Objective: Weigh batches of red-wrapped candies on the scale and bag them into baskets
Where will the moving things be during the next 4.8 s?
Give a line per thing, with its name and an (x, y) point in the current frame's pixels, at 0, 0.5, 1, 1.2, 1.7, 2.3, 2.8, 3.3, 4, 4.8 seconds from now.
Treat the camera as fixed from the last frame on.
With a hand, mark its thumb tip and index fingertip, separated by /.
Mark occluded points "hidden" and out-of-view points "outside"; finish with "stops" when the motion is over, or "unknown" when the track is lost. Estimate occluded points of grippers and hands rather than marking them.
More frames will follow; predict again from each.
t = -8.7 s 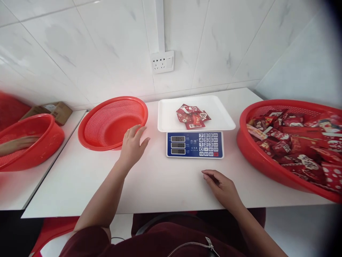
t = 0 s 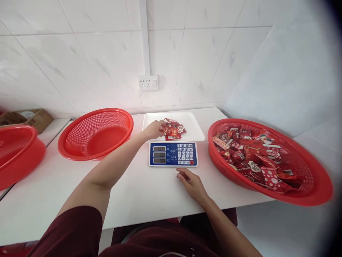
red patterned candy packet: (166, 128) (155, 123) (120, 140) (120, 140) (120, 140) (120, 140) (120, 140) (120, 140) hidden hidden
bunch of red-wrapped candies: (175, 133) (175, 133) (175, 134) (174, 133) (175, 119) (105, 146) stops
small dark red candy packet: hidden (165, 123) (165, 123) (165, 123) (165, 123) (163, 122) (161, 120) (94, 136) stops
small red and white candy packet: hidden (172, 120) (172, 120) (172, 120) (170, 121) (100, 131) stops
left hand: (163, 134)/(166, 126) (148, 124)/(147, 119) (137, 151)/(138, 147) (141, 159)/(144, 156) (140, 162)/(144, 160) (141, 163)/(145, 161) (142, 164)/(147, 163) (141, 162)/(145, 161) (152, 163)/(153, 161) (152, 163)/(154, 161)
right hand: (179, 175)/(176, 171) (179, 175)/(176, 171) (172, 136)/(172, 126) (169, 135)/(170, 131) (169, 119)/(171, 118) (136, 111)/(144, 103) (163, 123)/(163, 122) (121, 111)/(130, 101) (230, 143)/(226, 143) (234, 136)/(234, 135)

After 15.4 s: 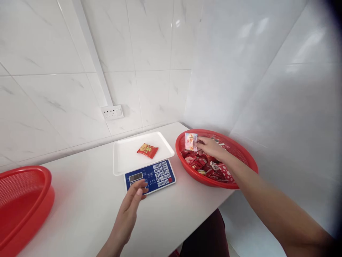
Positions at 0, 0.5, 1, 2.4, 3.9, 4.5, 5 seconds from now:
pale pink candy packet: (191, 141) (142, 163) (128, 157) stops
dark red packet with white emblem: (200, 143) (163, 174) (153, 160) (143, 162) stops
left hand: (140, 187)/(144, 180) (143, 164)/(141, 160) (139, 193)/(141, 184) (154, 215)/(157, 211) (152, 215)/(157, 210) (152, 218)/(157, 212) (151, 222)/(157, 214)
right hand: (195, 145)/(193, 146) (162, 175)/(158, 170) (155, 164)/(152, 156) (197, 171)/(190, 159) (197, 158)/(192, 152) (192, 166)/(190, 163) (191, 166)/(191, 167)

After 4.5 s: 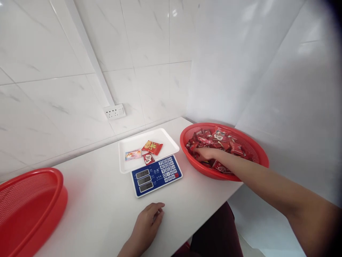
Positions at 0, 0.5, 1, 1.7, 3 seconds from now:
yellow-ended candy packet: hidden hidden (208, 155) (163, 149) (169, 208)
small red candy packet: hidden hidden (200, 146) (155, 144) (157, 146)
left hand: (160, 212)/(165, 206) (159, 216)/(165, 209) (159, 217)/(165, 209) (158, 215)/(164, 208) (175, 216)/(173, 211)
right hand: (197, 160)/(195, 157) (196, 161)/(197, 161) (199, 149)/(195, 148) (153, 141)/(153, 137) (168, 190)/(166, 189)

